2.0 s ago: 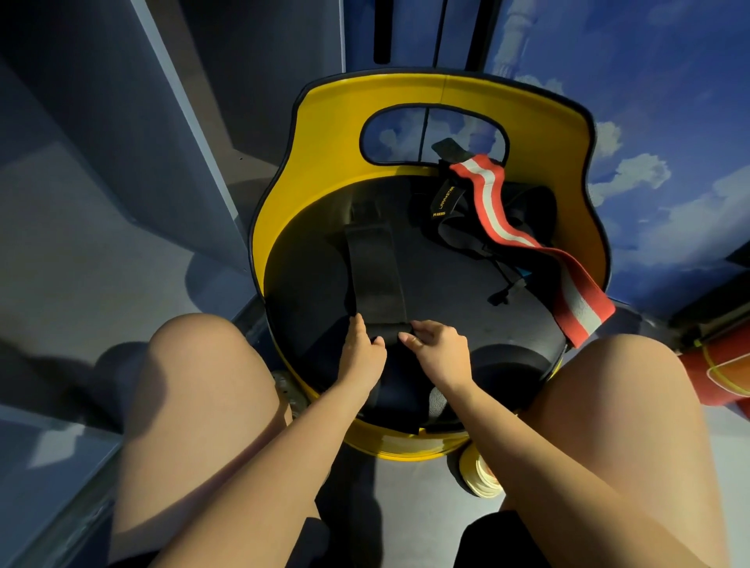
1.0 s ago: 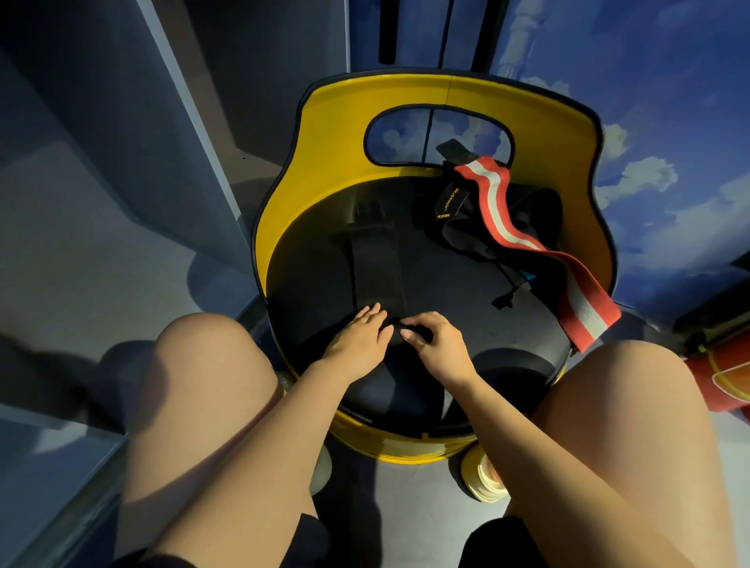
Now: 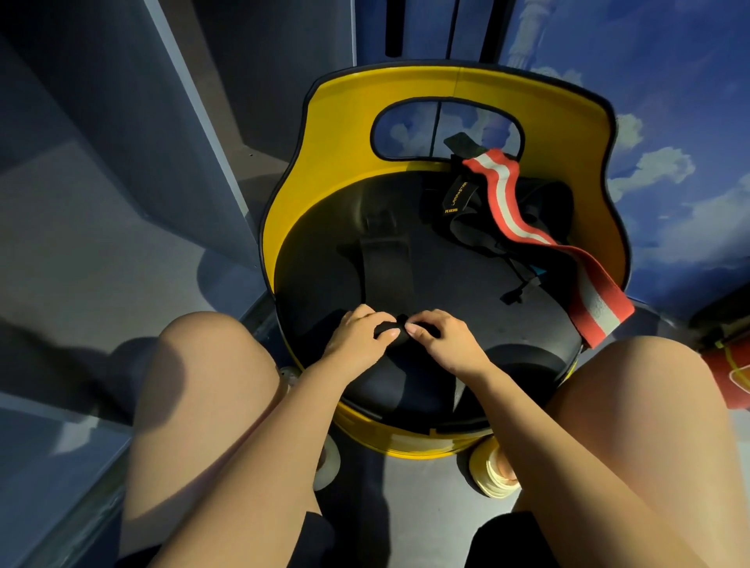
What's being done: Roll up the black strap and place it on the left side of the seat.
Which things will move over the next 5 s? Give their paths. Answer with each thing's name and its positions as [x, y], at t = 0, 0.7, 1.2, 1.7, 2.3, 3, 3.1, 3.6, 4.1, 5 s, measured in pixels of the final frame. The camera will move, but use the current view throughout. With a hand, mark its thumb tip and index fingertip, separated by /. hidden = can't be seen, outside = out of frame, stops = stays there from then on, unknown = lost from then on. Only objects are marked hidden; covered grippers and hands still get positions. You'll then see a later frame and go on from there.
black XUEYING strap: [389, 300] [392, 300] [390, 300] [395, 303] [398, 315] [398, 322] [399, 322] stops
left hand: [396, 329]/[392, 316] [393, 327]/[389, 304] [390, 322]/[385, 297] [386, 322]/[383, 311] [399, 339]/[396, 313] [397, 327]/[393, 315] [400, 328]/[399, 310] [398, 322]/[392, 306] [411, 331]/[401, 307] [410, 342]/[411, 305]
right hand: [406, 325]/[403, 325] [415, 319]/[422, 308] [414, 324]/[422, 307] [412, 318]/[417, 308] [405, 335]/[405, 311] [403, 341]/[398, 318] [403, 337]/[398, 315] [400, 332]/[398, 309] [402, 344]/[401, 312] [403, 333]/[401, 319]

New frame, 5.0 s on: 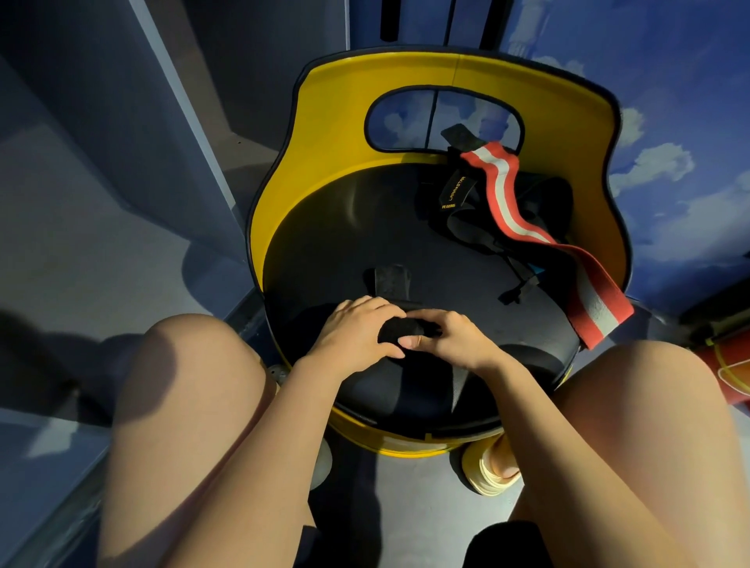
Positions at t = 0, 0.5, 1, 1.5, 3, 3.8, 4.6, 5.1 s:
black XUEYING strap: [400, 327] [398, 334] [400, 334] [395, 326] [398, 317] [396, 307] [395, 315] [395, 314]
left hand: [406, 345]/[407, 306] [404, 350]/[402, 316] [404, 350]/[403, 318] [403, 343]/[403, 314] [394, 331]/[390, 294] [392, 310]/[386, 291] [393, 333]/[390, 293] [397, 319]/[385, 293]
right hand: [399, 336]/[397, 321] [405, 295]/[413, 304] [402, 283]/[406, 266] [404, 270]/[411, 259] [408, 328]/[404, 304] [406, 318]/[415, 289] [406, 325]/[400, 308] [404, 340]/[402, 298]

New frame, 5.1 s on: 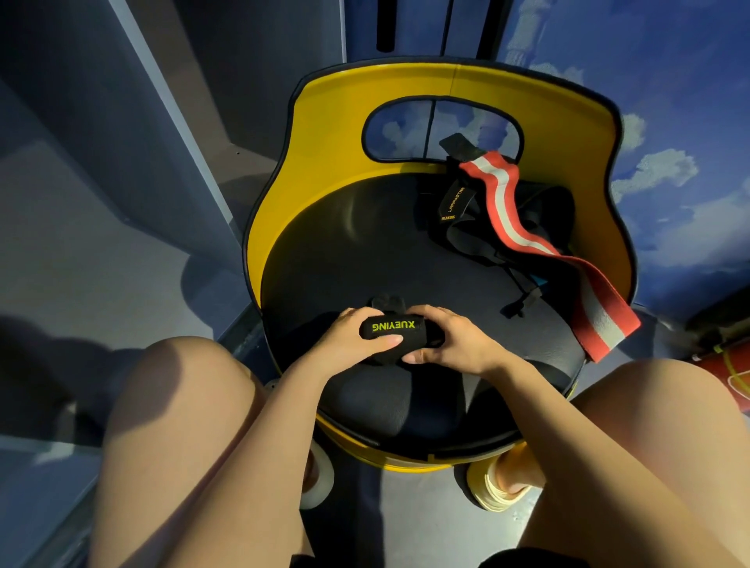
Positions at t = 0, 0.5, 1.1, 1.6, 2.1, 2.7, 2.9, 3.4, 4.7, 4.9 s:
black XUEYING strap: [395, 330] [396, 331] [400, 335] [400, 330] [403, 309] [393, 302] [390, 295] [346, 248] [295, 215] [295, 213]
left hand: [397, 337]/[384, 309] [393, 350]/[385, 304] [392, 353]/[393, 300] [396, 349]/[394, 287] [404, 338]/[389, 283] [394, 326]/[385, 280] [396, 315]/[378, 269] [347, 266]/[334, 225] [287, 214]/[276, 183] [299, 211]/[290, 181]
right hand: [404, 358]/[402, 313] [396, 355]/[399, 300] [396, 365]/[402, 316] [403, 353]/[405, 301] [411, 344]/[410, 300] [403, 333]/[407, 285] [399, 326]/[406, 280] [342, 271]/[357, 233] [297, 228]/[316, 196] [307, 229]/[325, 197]

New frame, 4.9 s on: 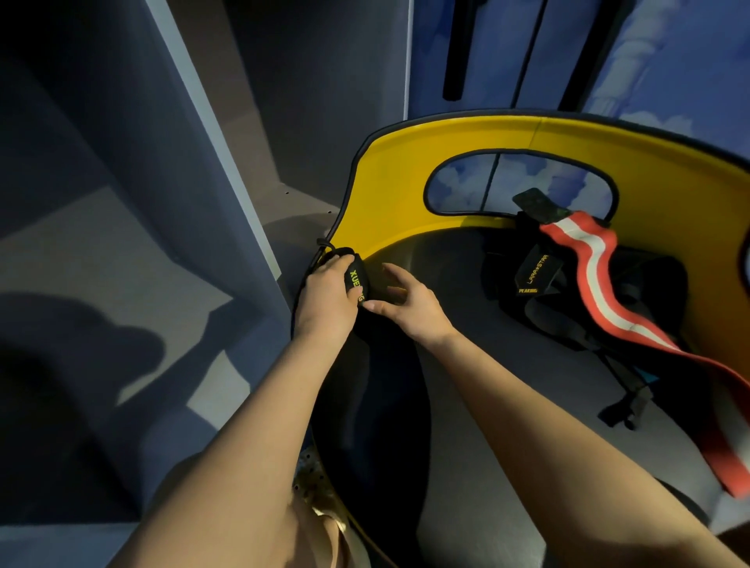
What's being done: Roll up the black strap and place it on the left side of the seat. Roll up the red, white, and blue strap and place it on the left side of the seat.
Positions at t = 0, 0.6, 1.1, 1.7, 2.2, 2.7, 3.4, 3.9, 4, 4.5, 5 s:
red strap with white stripe: [647, 335] [647, 335] [597, 319] [592, 308] [614, 347] [611, 380] [611, 391] [612, 401] [610, 402] [619, 417] [593, 420]
black strap with orange logo: [541, 273] [541, 273] [541, 273] [541, 273] [541, 273] [541, 273] [533, 262] [556, 259] [557, 257] [551, 259] [593, 240]
left hand: [357, 282]/[349, 247] [537, 301]/[529, 272] [576, 276]/[559, 258] [573, 258]/[566, 262] [565, 224]/[561, 214] [536, 326]/[539, 326] [566, 313]/[567, 311] [566, 306]/[553, 310] [561, 301]/[550, 307] [521, 293]/[484, 281] [678, 304]/[666, 298]
right hand: [364, 301]/[384, 261] [535, 305]/[544, 279] [594, 231]/[617, 228] [600, 238]/[609, 238] [595, 264]/[591, 253] [605, 283]/[604, 283] [588, 287]/[606, 290] [620, 299]/[609, 315] [625, 303]/[618, 312] [646, 304]/[631, 310] [595, 324]/[603, 335]

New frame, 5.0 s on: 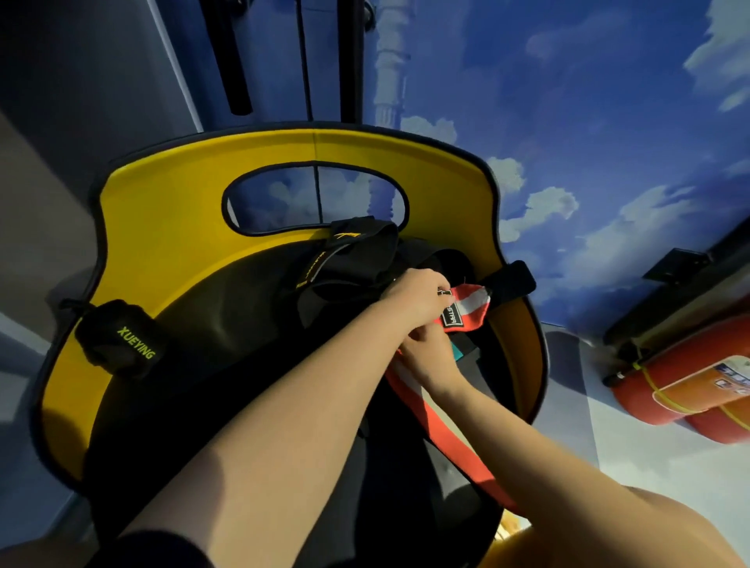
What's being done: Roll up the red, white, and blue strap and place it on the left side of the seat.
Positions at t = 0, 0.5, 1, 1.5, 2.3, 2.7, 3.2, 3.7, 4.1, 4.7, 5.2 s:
red strap with white stripe: [428, 408] [440, 393] [435, 396] [380, 378] [268, 373] [268, 362] [267, 369] [273, 385] [242, 396] [255, 383] [255, 383]
black strap with teal stripe: [457, 350] [457, 350] [457, 350] [457, 350] [457, 350] [457, 350] [457, 350] [457, 350] [457, 350] [412, 342] [410, 326]
left hand: [450, 291]/[447, 286] [415, 324]/[413, 315] [428, 327]/[414, 278] [328, 267]/[335, 250] [242, 253]/[250, 242] [244, 254]/[244, 246] [255, 325]/[245, 326] [246, 318]/[240, 308] [253, 320]/[239, 282] [314, 309]/[320, 291] [376, 328]/[379, 316]
right hand: [390, 325]/[391, 337] [472, 315]/[474, 331] [426, 290]/[427, 279] [365, 287]/[373, 262] [261, 255]/[277, 261] [279, 269]/[283, 276] [289, 280]/[292, 287] [259, 327]/[265, 294] [279, 336]/[272, 308] [364, 324]/[363, 308] [416, 354]/[426, 351]

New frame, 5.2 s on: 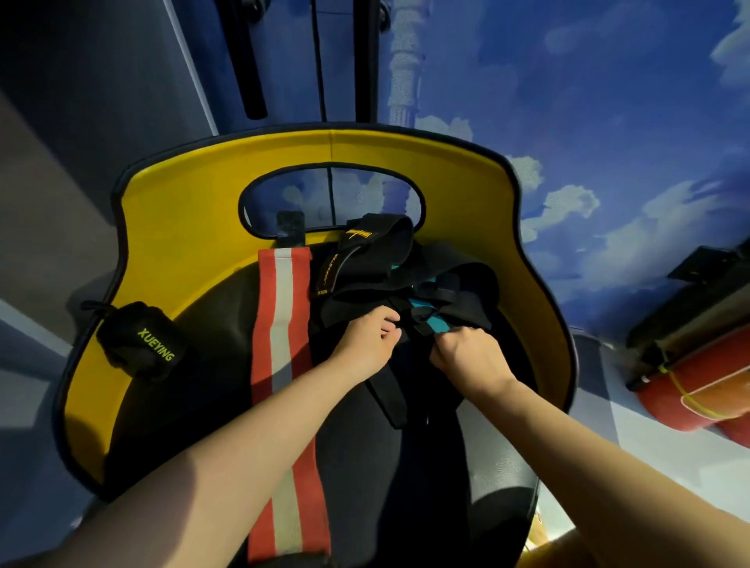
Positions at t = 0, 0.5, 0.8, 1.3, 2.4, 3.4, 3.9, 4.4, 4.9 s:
black strap with teal stripe: [435, 324] [424, 370] [430, 370] [412, 392] [411, 391] [396, 407] [386, 402] [378, 374] [385, 359]
left hand: [395, 329]/[398, 317] [404, 325]/[388, 310] [403, 340]/[389, 310] [389, 330]/[373, 296] [372, 330]/[375, 303] [356, 349]/[333, 294] [300, 310]/[298, 278] [269, 268]/[264, 251] [274, 265]/[267, 256]
right hand: [436, 356]/[447, 352] [425, 336]/[435, 346] [428, 322]/[444, 298] [438, 317]/[447, 277] [411, 324]/[412, 314] [354, 302]/[358, 322] [312, 299]/[323, 280] [296, 273]/[300, 290] [290, 225]/[295, 227]

